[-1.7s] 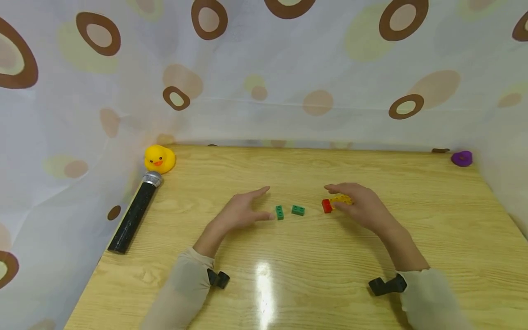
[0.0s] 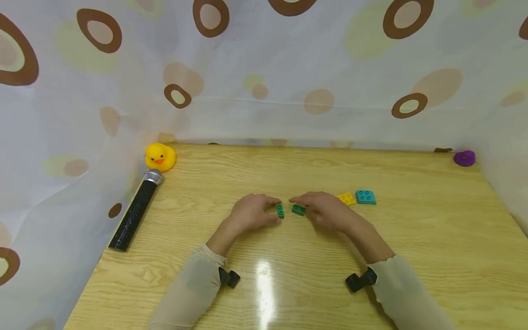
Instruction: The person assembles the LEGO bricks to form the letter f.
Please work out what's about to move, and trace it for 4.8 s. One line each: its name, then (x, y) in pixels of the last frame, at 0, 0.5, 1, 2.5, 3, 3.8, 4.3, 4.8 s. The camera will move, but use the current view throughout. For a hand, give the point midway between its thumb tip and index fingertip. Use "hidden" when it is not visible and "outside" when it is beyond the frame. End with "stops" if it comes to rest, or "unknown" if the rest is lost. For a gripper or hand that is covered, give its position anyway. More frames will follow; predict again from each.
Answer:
small green LEGO brick: (299, 210) (300, 210) (301, 210) (310, 191) (304, 195) (298, 202) (294, 207) (289, 210)
right hand: (304, 204) (303, 209) (304, 209) (314, 188) (308, 193) (302, 200) (298, 204) (292, 209)

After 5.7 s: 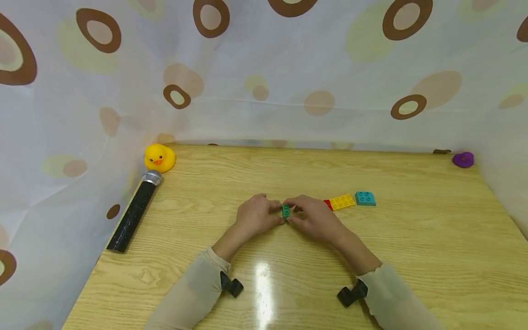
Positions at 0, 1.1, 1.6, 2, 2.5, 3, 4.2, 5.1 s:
right hand: (290, 209) (290, 208) (289, 209) (290, 209) (290, 209) (290, 208) (298, 202) (349, 191)

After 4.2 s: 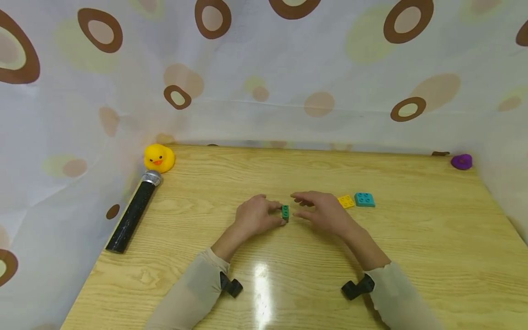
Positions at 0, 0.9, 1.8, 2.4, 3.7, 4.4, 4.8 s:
long yellow LEGO brick: (345, 202) (345, 202) (345, 202) (340, 203) (336, 191) (314, 195) (307, 198)
right hand: (298, 202) (349, 192) (349, 199) (345, 201) (343, 192) (322, 195) (315, 198)

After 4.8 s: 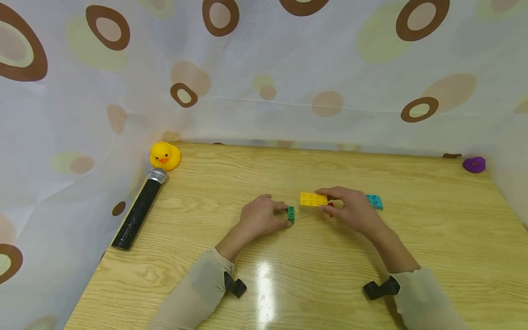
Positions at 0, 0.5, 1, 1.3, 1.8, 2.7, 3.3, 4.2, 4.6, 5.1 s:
long yellow LEGO brick: (314, 199) (304, 207) (300, 210) stops
right hand: (322, 199) (312, 205) (307, 209) (306, 209) (303, 210) (304, 209) (304, 208) (336, 196) (335, 202) (334, 204)

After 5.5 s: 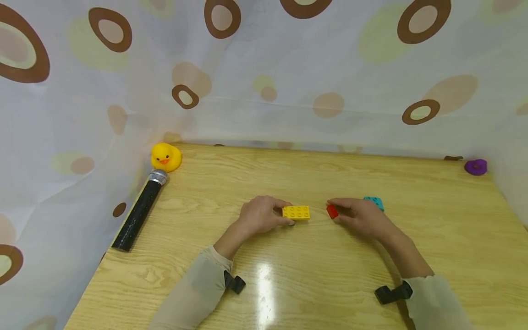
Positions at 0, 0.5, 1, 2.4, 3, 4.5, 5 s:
small red LEGO brick: (332, 211) (331, 213) (333, 211) (321, 202) (305, 204) (294, 209) (292, 208)
right hand: (335, 208) (336, 209) (337, 208) (324, 199) (309, 202) (298, 208) (297, 208)

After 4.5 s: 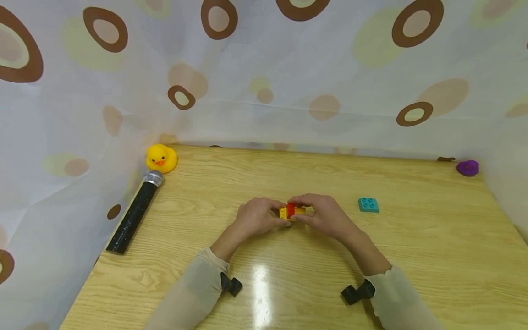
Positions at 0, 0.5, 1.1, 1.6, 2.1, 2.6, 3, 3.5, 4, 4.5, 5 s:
right hand: (295, 208) (294, 209) (294, 210) (294, 209) (294, 210) (294, 209) (297, 209) (319, 197) (354, 193) (371, 198) (369, 199)

